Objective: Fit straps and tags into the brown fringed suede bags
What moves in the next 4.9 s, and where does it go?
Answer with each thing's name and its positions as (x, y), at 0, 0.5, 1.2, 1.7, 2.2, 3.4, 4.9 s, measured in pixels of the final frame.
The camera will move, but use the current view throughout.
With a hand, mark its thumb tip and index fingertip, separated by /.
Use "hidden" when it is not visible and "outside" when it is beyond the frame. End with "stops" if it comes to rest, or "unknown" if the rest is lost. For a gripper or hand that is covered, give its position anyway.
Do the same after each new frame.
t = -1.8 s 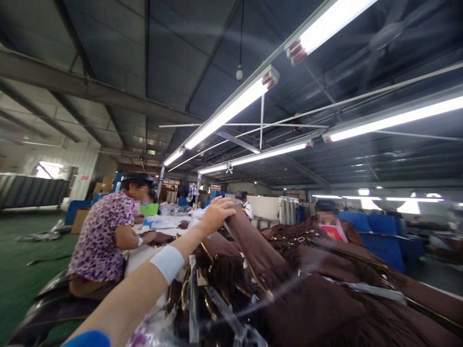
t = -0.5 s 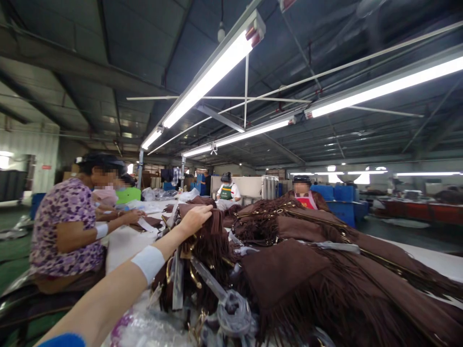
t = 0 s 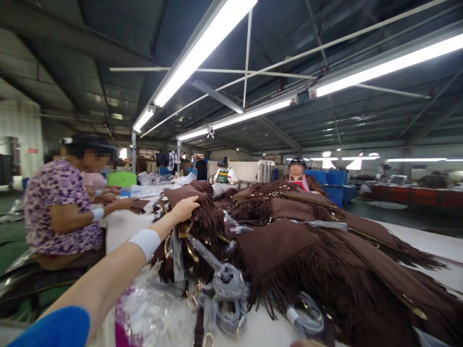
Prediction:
coiled plastic-wrapped strap: (231, 316) (231, 316) outside outside outside outside outside
coiled plastic-wrapped strap: (229, 282) (229, 282) outside (253, 334) stops
clear plastic bag: (153, 308) (153, 308) (153, 308) (153, 308) (148, 313) outside (157, 344)
left hand: (200, 211)/(202, 205) (205, 232)/(214, 228) outside/(271, 346) (188, 337)/(201, 335) (162, 332)/(169, 326) outside outside

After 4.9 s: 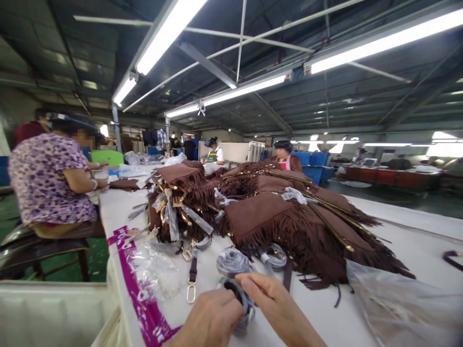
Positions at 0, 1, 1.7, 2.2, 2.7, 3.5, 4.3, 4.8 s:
brown fringed suede bag: (281, 186) (281, 186) (281, 186) (281, 186) (281, 186) (281, 186) (298, 193) (304, 263)
coiled plastic-wrapped strap: (234, 263) (246, 271) (252, 285) (251, 286) (254, 291) (220, 250) stops
coiled plastic-wrapped strap: (273, 257) (276, 254) (274, 255) (274, 255) (278, 255) (290, 270) (365, 290) outside
left hand: (238, 311)/(236, 327) (244, 260)/(248, 251) (254, 273)/(256, 261) (251, 278)/(257, 264) (257, 283)/(275, 264) (295, 230)/(293, 239) (302, 192)/(303, 194) (250, 240)/(249, 250)
right hand: (243, 280)/(239, 294) (270, 261)/(269, 275) (272, 264)/(272, 278) (268, 264)/(268, 271) (269, 267)/(271, 266) (301, 251)/(290, 258) (359, 241)/(346, 246) (423, 252)/(407, 252)

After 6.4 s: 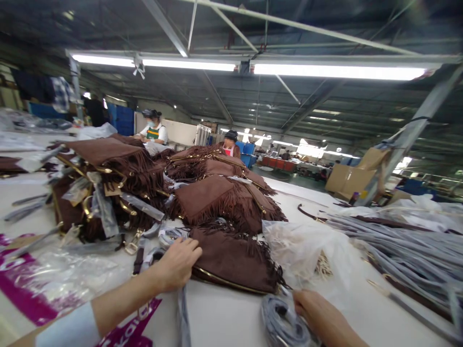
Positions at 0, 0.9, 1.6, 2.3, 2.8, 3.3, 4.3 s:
brown fringed suede bag: (231, 259) (233, 261) (236, 260) (243, 261) (243, 261) (242, 257) (242, 257)
coiled plastic-wrapped strap: (284, 323) (238, 313) (235, 307) (234, 297) (235, 299) (234, 295) (223, 291)
left hand: (189, 265)/(197, 260) (212, 236)/(214, 242) (211, 251)/(218, 236) (216, 253)/(224, 253) (222, 253)/(224, 263) (227, 242)/(224, 257) (232, 246)/(226, 261)
right hand: (303, 304)/(300, 316) (225, 263)/(220, 270) (216, 262)/(216, 268) (224, 250)/(229, 258) (222, 252)/(226, 259) (239, 232)/(237, 239) (232, 242)/(231, 246)

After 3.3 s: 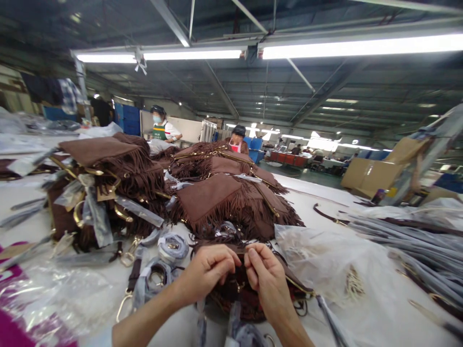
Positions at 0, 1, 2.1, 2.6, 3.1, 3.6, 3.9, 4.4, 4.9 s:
brown fringed suede bag: (253, 280) (254, 277) (253, 276) (253, 275) (251, 275) (252, 276) (245, 274) (241, 277) (242, 273)
coiled plastic-wrapped strap: (245, 334) (231, 324) (230, 329) (231, 331) (227, 340) (236, 311) (240, 298) hidden hidden
left hand: (234, 262)/(231, 280) (241, 265)/(234, 282) (231, 271)/(232, 281) (229, 274)/(230, 286) (232, 269)/(234, 279) (217, 272)/(230, 279) (220, 277)/(232, 284) (217, 268)/(227, 271) (211, 275)/(226, 288)
right hand: (250, 249)/(247, 254) (241, 260)/(239, 263) (236, 265)/(234, 272) (238, 269)/(233, 280) outside/(228, 342) unknown

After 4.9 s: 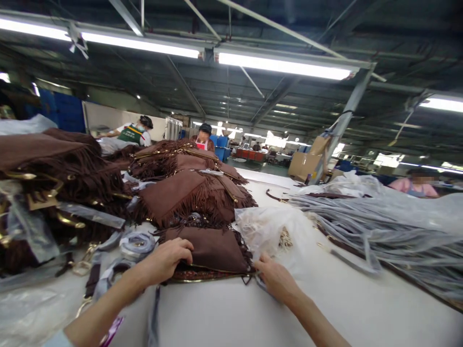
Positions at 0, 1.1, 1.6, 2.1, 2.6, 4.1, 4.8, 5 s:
brown fringed suede bag: (206, 253) (204, 270) (214, 269) (207, 266) (215, 268) (207, 275) stops
brown hang tag with string: hidden hidden hidden hidden hidden (227, 277) (213, 265) (211, 258)
left hand: (178, 260)/(192, 267) (205, 311)/(202, 311) (148, 325)/(147, 325) (161, 259)/(160, 270) (176, 269)/(175, 277) (229, 297)/(235, 275) (219, 267)/(222, 262) (214, 256)/(215, 253)

